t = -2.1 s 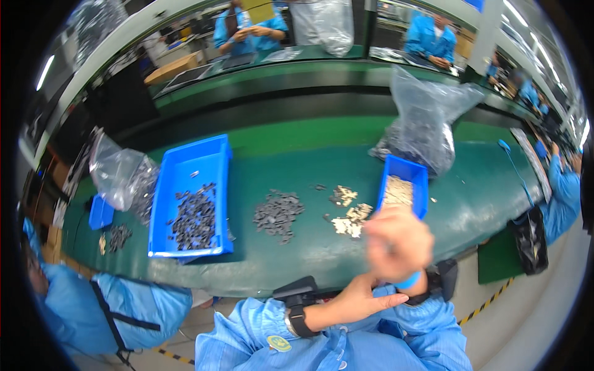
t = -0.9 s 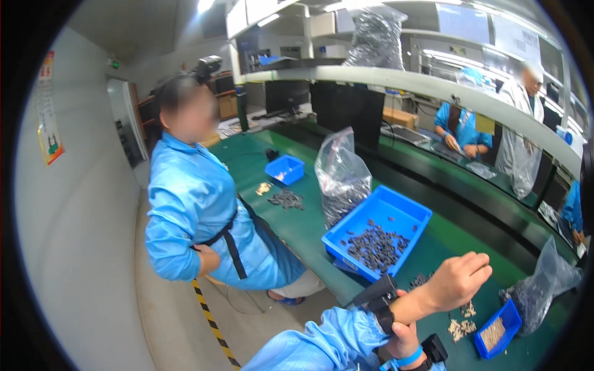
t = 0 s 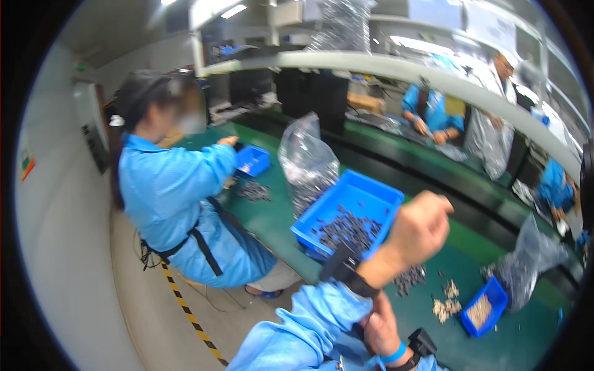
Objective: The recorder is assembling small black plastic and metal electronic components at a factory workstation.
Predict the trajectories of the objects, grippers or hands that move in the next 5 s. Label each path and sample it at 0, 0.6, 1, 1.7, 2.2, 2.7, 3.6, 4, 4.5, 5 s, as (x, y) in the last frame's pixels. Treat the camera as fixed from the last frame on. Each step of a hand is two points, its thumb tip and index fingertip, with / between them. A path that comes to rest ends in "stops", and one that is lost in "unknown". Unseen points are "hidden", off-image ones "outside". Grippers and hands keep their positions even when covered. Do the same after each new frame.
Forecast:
left hand: (443, 214)/(447, 211) (423, 211)/(426, 208) (427, 223)/(430, 220) (432, 218)/(434, 214) (442, 190)/(443, 177) (489, 261)/(499, 244) (449, 217)/(451, 216) (441, 198)/(445, 192) (418, 213)/(421, 205) (440, 337)/(451, 318)
right hand: (369, 318)/(372, 289) (369, 300)/(380, 283) (366, 304)/(377, 295) (367, 312)/(376, 301) (361, 324)/(369, 312) (361, 294)/(358, 284) (360, 321)/(360, 304) (358, 312)/(358, 276) (434, 273)/(437, 262) (462, 245)/(465, 235)

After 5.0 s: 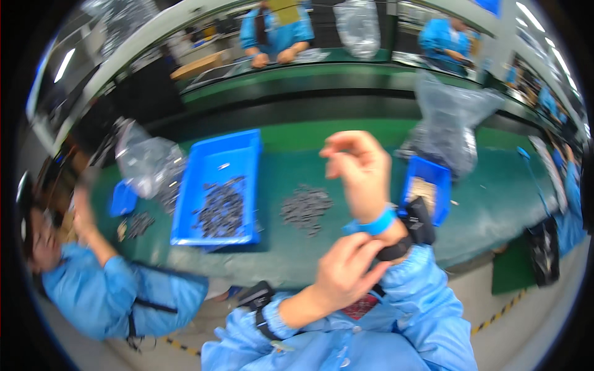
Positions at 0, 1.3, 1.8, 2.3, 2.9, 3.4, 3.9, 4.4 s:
left hand: (383, 264)/(379, 242) (397, 285)/(391, 253) (391, 280)/(387, 265) (377, 294)/(371, 296) (386, 288)/(378, 283) (376, 288)/(369, 286) (381, 280)/(379, 276) (390, 301)/(387, 294)
right hand: (336, 153)/(332, 140) (432, 150)/(429, 144) (411, 157)/(409, 152) (356, 173)/(354, 170) (344, 170)/(341, 168) (355, 169)/(350, 166) (359, 171)/(354, 167) (350, 172)/(344, 168)

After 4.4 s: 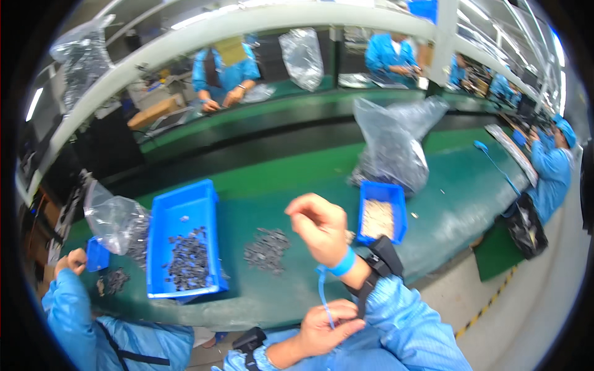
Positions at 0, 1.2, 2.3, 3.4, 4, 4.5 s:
left hand: (363, 324)/(358, 318) (361, 319)/(357, 316) (365, 300)/(354, 288) (405, 314)/(403, 308) (378, 295)/(381, 299) (394, 291)/(396, 291)
right hand: (297, 214)/(291, 211) (293, 225)/(288, 222) (308, 224)/(302, 221) (304, 223)/(301, 221) (312, 299)/(304, 304) (268, 330)/(262, 329)

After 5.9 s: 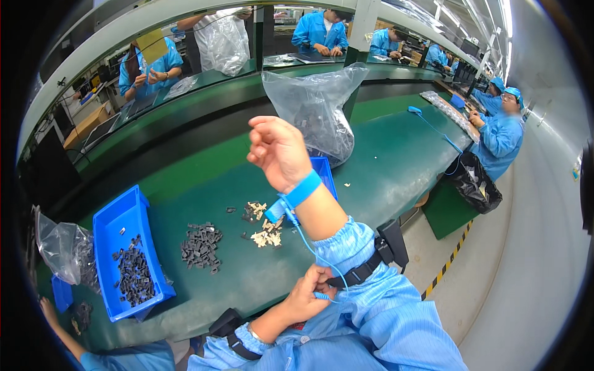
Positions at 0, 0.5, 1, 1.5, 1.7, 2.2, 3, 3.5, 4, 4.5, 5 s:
small blue bin of beige paper scraps: (322, 176) (322, 176) (322, 176) (322, 176) (322, 176) (303, 193) (296, 187) stops
left hand: (334, 294)/(330, 271) (324, 305)/(316, 269) (348, 318)/(331, 272) (215, 298)/(206, 275) (225, 293)/(218, 270) (296, 284)/(293, 254) (223, 255)/(224, 239) (280, 273)/(274, 248) (292, 291)/(295, 278) (297, 312)/(297, 289) (305, 314)/(329, 294)
right hand: (261, 127)/(256, 121) (243, 188)/(241, 186) (210, 254)/(205, 250) (346, 207)/(347, 197) (341, 196)/(345, 180) (327, 187)/(321, 170) (263, 223)/(254, 209) (252, 201)/(243, 190) (252, 241)/(239, 238) (260, 263)/(251, 260) (244, 369)/(238, 370)

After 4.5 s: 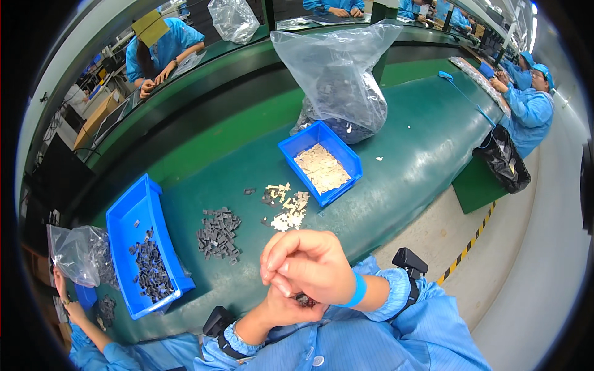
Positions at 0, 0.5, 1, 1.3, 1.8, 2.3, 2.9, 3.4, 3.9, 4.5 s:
left hand: (322, 306)/(323, 281) (331, 311)/(358, 291) (212, 262)/(208, 249) (254, 249)/(251, 234) (275, 234)/(270, 228) (275, 235)/(271, 228) (279, 234)/(277, 225) (268, 242)/(264, 227) (250, 235)/(267, 240) (261, 244)/(265, 239)
right hand: (281, 265)/(269, 265) outside (332, 220)/(325, 215) (290, 225)/(286, 218) (280, 225)/(276, 218) (278, 220)/(283, 222) (287, 220)/(282, 214) (277, 225)/(274, 220) (267, 232)/(261, 229) (262, 233)/(257, 226)

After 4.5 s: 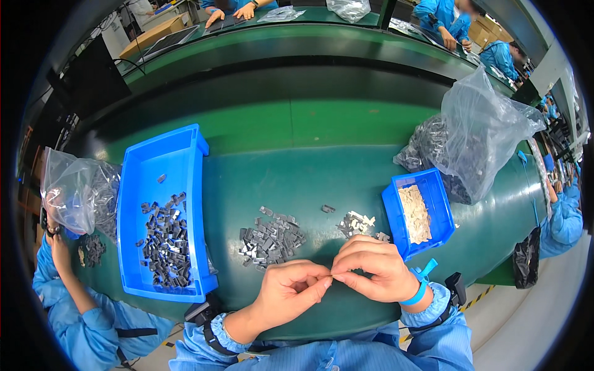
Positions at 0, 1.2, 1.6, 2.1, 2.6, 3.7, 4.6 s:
small black component with amber tab: (331, 275) (335, 268) (340, 257) (337, 271) (334, 259) (334, 271) (343, 301)
left hand: (326, 282)/(331, 278) (328, 276)/(335, 274) (332, 267)/(344, 261) (337, 276)/(341, 260) (323, 264)/(326, 257) (326, 280)/(325, 272) (330, 305)/(343, 306)
right hand: (337, 277)/(337, 269) (443, 210)/(446, 206) (362, 262)/(365, 246) (347, 271)/(350, 265) (356, 263)/(353, 254) (445, 210)/(445, 212) (355, 298)/(353, 291)

